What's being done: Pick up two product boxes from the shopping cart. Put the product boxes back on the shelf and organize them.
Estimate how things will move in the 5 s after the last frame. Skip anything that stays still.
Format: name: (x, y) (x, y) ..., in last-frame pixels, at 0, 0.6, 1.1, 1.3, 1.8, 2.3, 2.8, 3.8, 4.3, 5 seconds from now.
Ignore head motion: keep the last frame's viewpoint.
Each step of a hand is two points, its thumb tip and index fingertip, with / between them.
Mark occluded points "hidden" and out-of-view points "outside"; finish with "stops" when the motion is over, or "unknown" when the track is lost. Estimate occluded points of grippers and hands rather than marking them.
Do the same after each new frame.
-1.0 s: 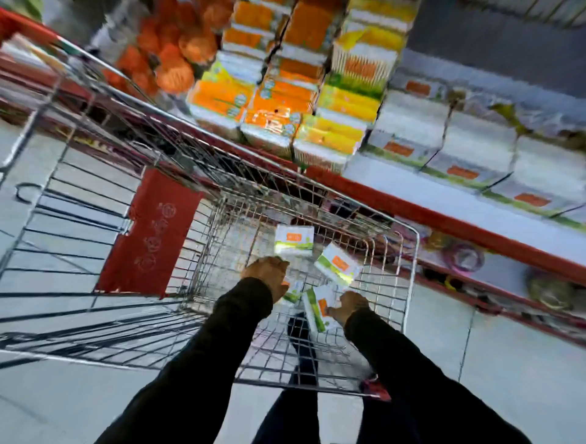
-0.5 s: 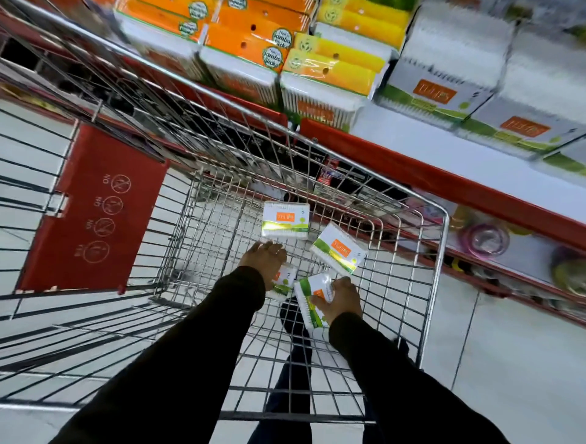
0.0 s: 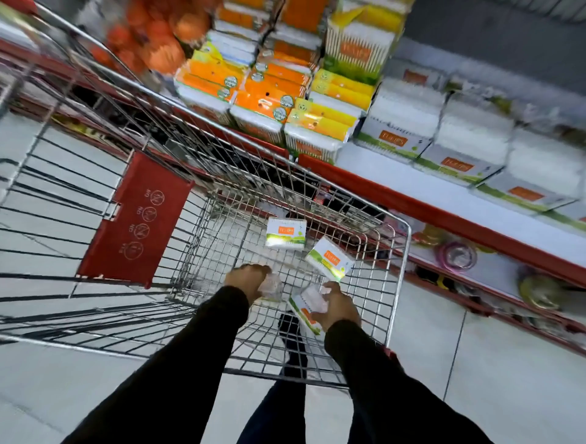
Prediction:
white and green cotton bud box: (268, 286) (367, 205) (404, 162) (402, 164) (385, 160) stops
white and green cotton bud box: (309, 309) (442, 223) (447, 179) (440, 178) (454, 184) stops
white and green cotton bud box: (286, 233) (286, 233) (286, 233) (286, 233) (286, 233) (295, 230) (287, 251) outside (554, 221) (547, 213)
white and green cotton bud box: (330, 259) (330, 259) (330, 259) (330, 259) (330, 259) (325, 257) (325, 265) outside (582, 236) outside
left hand: (260, 289)/(267, 271) (330, 234)/(360, 201) (390, 152)/(412, 138) (389, 165)/(413, 135) (312, 245)/(317, 219) (286, 243)/(289, 211) (279, 260)/(277, 236) (549, 243)/outside (512, 224)/(539, 194) (530, 199)/(502, 217)
right hand: (311, 314)/(323, 289) (449, 241)/(456, 202) (476, 188)/(464, 157) (471, 188)/(458, 155) (348, 259)/(349, 240) (329, 264)/(341, 245) (336, 272)/(337, 247) outside outside outside

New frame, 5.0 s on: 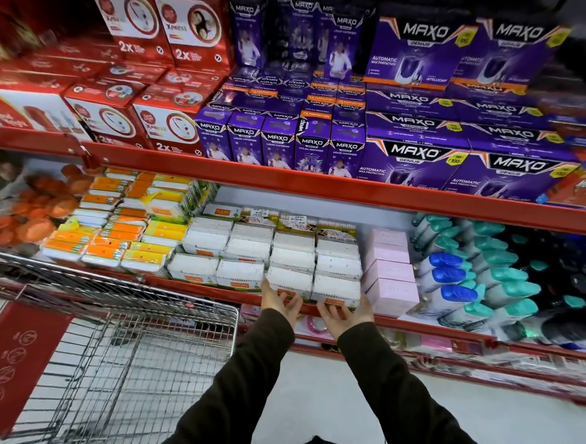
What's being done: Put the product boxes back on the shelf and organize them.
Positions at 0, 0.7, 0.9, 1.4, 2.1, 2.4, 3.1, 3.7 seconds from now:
white and green cotton bud box: (289, 282) (290, 279) (290, 279) (287, 277) (278, 276) stops
left hand: (269, 277)/(278, 290) (222, 279)/(232, 290) (205, 271)/(217, 285) (210, 264)/(227, 277) (176, 251)/(196, 265) (175, 251)/(196, 258) (222, 252)/(217, 230) (268, 256)/(267, 231)
right hand: (357, 287)/(336, 294) (330, 280)/(310, 295) (317, 276)/(297, 291) (308, 272)/(293, 288) (268, 264)/(251, 281) (265, 262)/(248, 278) (249, 259)/(261, 239) (311, 259)/(330, 242)

